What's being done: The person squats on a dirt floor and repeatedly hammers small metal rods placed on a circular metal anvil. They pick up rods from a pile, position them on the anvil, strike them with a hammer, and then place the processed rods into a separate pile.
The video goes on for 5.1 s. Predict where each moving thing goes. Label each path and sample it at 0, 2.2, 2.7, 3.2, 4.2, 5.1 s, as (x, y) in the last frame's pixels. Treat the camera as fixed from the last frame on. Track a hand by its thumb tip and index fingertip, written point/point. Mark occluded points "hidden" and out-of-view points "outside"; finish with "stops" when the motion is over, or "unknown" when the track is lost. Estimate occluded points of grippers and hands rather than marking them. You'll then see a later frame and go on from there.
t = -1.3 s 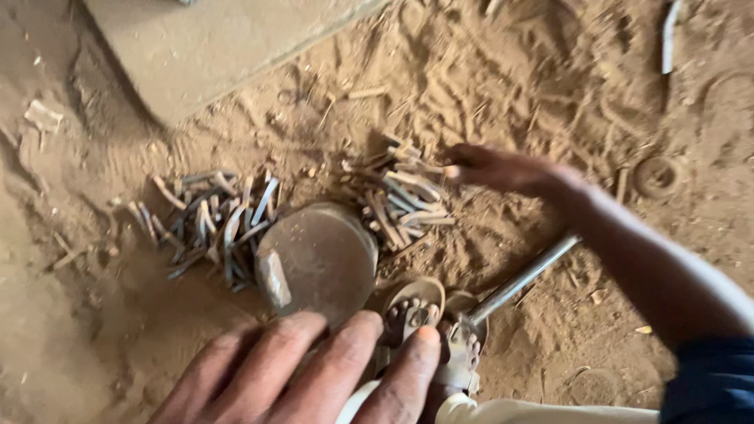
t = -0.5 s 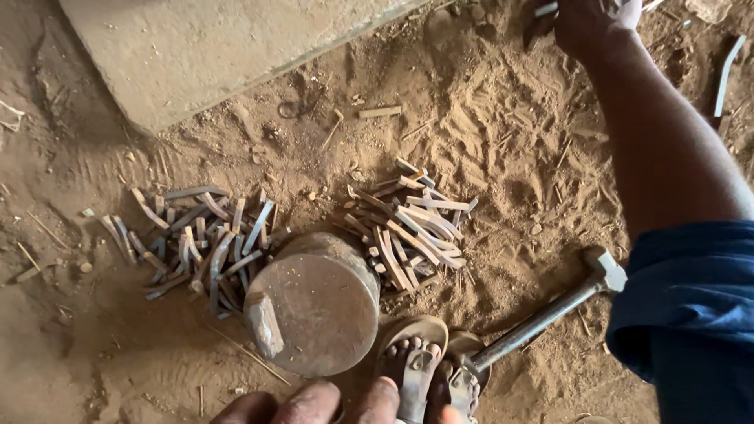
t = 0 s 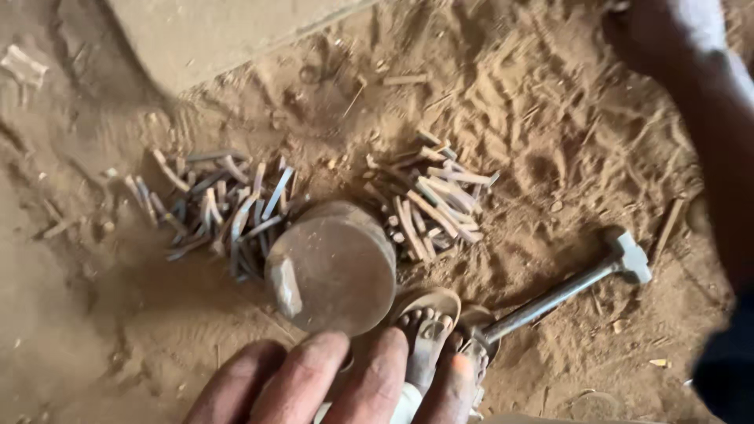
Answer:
curved blue-gray metal rod: hidden outside outside (685, 132) (486, 140) (491, 339)
right hand: (598, 23)/(597, 9) (751, 74)/outside (753, 146)/(741, 150) unknown

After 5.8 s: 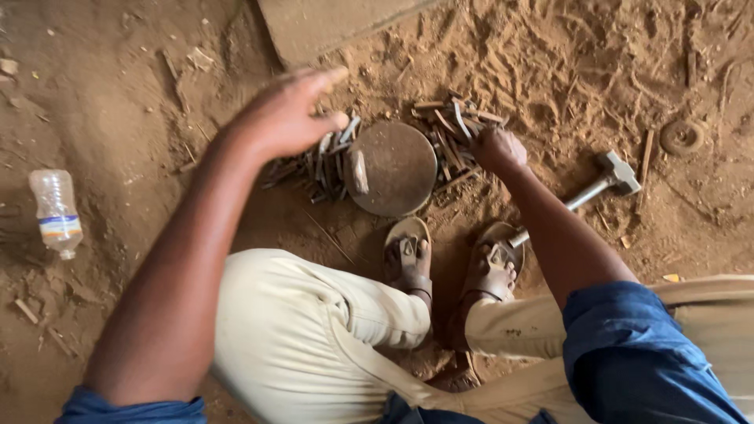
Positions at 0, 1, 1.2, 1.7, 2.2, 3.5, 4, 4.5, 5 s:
metal-handled hammer: (589, 194) (589, 194) (584, 207) (596, 194) (524, 170) (507, 142) (496, 134) (446, 186) (439, 201)
curved blue-gray metal rod: (461, 119) (359, 115) (380, 158) (384, 162) (384, 160) (391, 162) (388, 171) (376, 169) (382, 170)
left hand: (344, 117)/(343, 64) (349, 134)/(341, 131) (371, 160)/(365, 157) (365, 168)/(358, 166) (365, 156)/(356, 163) (374, 157)/(362, 169) (367, 159)/(360, 172) (366, 165)/(360, 176) (367, 168)/(365, 192)
right hand: (471, 141)/(478, 150) (519, 150)/(527, 147) (568, 194)/(589, 198) (574, 195)/(591, 199) (508, 174)/(522, 167) (462, 184)/(451, 185) (479, 160)/(471, 155) (442, 195)/(444, 205) (437, 202)/(440, 210)

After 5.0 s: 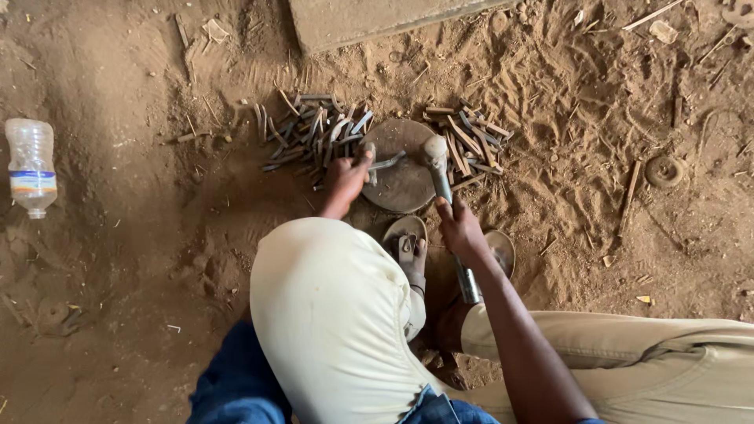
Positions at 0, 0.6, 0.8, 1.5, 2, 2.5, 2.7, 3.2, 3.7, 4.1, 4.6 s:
metal-handled hammer: (445, 198) (421, 180) (406, 187) (402, 195) (394, 203) (431, 200) (428, 195) (414, 195) (396, 176) (427, 192) (468, 168)
curved blue-gray metal rod: (388, 163) (401, 182) (398, 177) (398, 190) (390, 205) (394, 185) (392, 183) (403, 189) (400, 187) (390, 173) hidden
left hand: (373, 158)/(367, 182) (394, 198)/(397, 216) (395, 200)/(398, 217) (396, 203)/(398, 215) (395, 197)/(397, 211) (398, 204)/(398, 213) (399, 207)/(398, 213) (394, 202)/(391, 201) (388, 201)/(388, 196) (382, 179)/(372, 184) (341, 141)/(312, 121)
right hand: (442, 199)/(442, 209) (438, 195)/(439, 198) (427, 205)/(433, 206) (426, 207)/(437, 220) (425, 219)/(430, 217) (448, 202)/(448, 222) (445, 201)/(446, 220) (446, 204)/(447, 219) (443, 201)/(441, 209) (457, 199)/(459, 218) (459, 196)/(457, 215)

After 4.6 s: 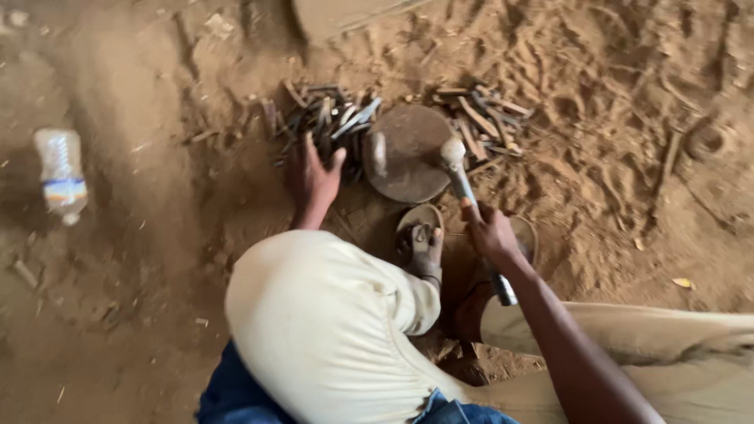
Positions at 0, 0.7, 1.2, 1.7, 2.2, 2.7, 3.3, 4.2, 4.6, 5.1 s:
metal-handled hammer: (469, 206) (558, 170) (602, 187) (602, 187) (584, 177) (567, 184) (574, 185) (443, 182) (466, 132) (463, 145)
left hand: (340, 149)/(308, 131) (391, 152)/(384, 133) (416, 127)/(408, 113) (452, 130)/(446, 119) (396, 149)/(393, 144) (379, 143)/(374, 148) (364, 126)/(369, 158) (378, 148)/(371, 152) stops
right hand: (466, 200)/(465, 218) (530, 183)/(563, 181) (452, 145)/(458, 138) (470, 176)/(476, 168) (514, 184)/(536, 183) (535, 182)/(543, 194) (549, 181)/(548, 189) (434, 191)/(438, 183) (473, 170)/(477, 158) (460, 171)/(462, 170)

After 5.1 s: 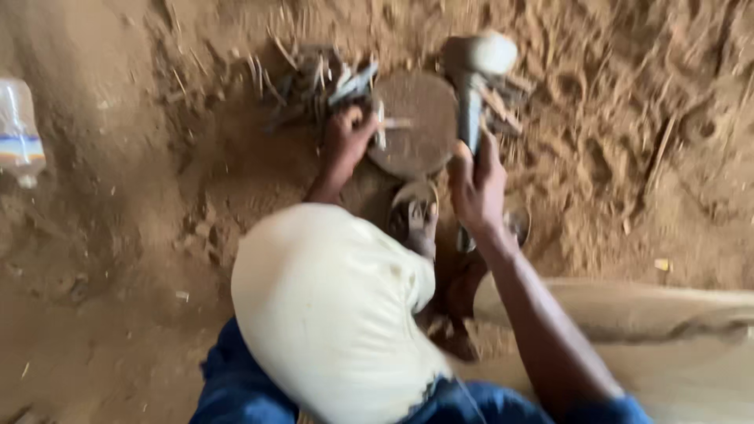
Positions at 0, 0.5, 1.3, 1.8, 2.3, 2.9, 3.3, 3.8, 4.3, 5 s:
metal-handled hammer: (471, 124) (442, 158) (448, 166) (455, 166) (488, 153) (492, 101) (507, 103) (502, 135) (486, 140) (468, 128)
rusty brown metal rod: (395, 124) (393, 119) (376, 120) (342, 91) hidden hidden hidden hidden hidden hidden
rusty brown metal rod: hidden hidden hidden hidden hidden hidden hidden (365, 92) (380, 105) (394, 109)
left hand: (378, 113)/(366, 121) (371, 125)/(361, 128) (351, 111)/(357, 137) (326, 107)/(330, 117) (375, 55)/(369, 39) (470, 87)/(472, 91) (472, 55)/(473, 52) (365, 98)/(354, 69) (372, 106)/(369, 103) (375, 98)/(361, 108)
right hand: (462, 145)/(464, 143) (428, 172)/(435, 172) (439, 167)/(447, 172) (441, 170)/(451, 171) (438, 169)/(443, 174) (433, 178)/(445, 178) (435, 178)/(447, 175) (439, 162)/(448, 165) (441, 158)/(447, 164) (435, 154)/(445, 146)

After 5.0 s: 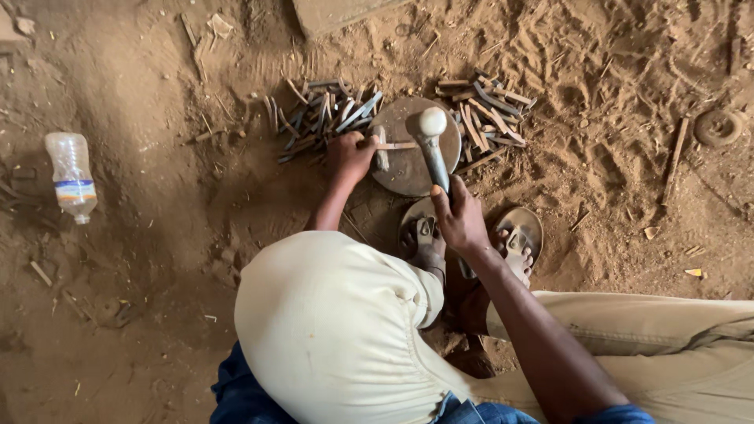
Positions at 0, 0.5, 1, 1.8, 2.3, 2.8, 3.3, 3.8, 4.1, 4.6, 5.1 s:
metal-handled hammer: (439, 174) (496, 131) (438, 186) (454, 183) (458, 179) (447, 171) (444, 179) (447, 171) (469, 170) (459, 188) (457, 184)
rusty brown metal rod: (396, 146) (396, 150) (393, 153) (404, 178) (406, 167) (405, 164) (407, 165) (404, 160) (401, 155) (393, 152) (383, 142)
left hand: (377, 137)/(366, 146) (377, 137)/(362, 143) (377, 140)/(365, 150) (400, 199)/(388, 202) (404, 180)/(393, 181) (400, 175)/(392, 183) (402, 174)/(394, 181) (401, 175)/(392, 181) (396, 172)/(388, 177) (386, 161)/(382, 168) (367, 146)/(358, 148)
right hand: (434, 187)/(446, 178) (466, 170)/(458, 160) (435, 189)/(443, 193) (450, 192)/(458, 194) (454, 188)/(456, 196) (446, 184)/(449, 194) (447, 185)/(451, 193) (448, 179)/(456, 191) (462, 181)/(468, 198) (454, 195)/(466, 208) (453, 196)/(463, 209)

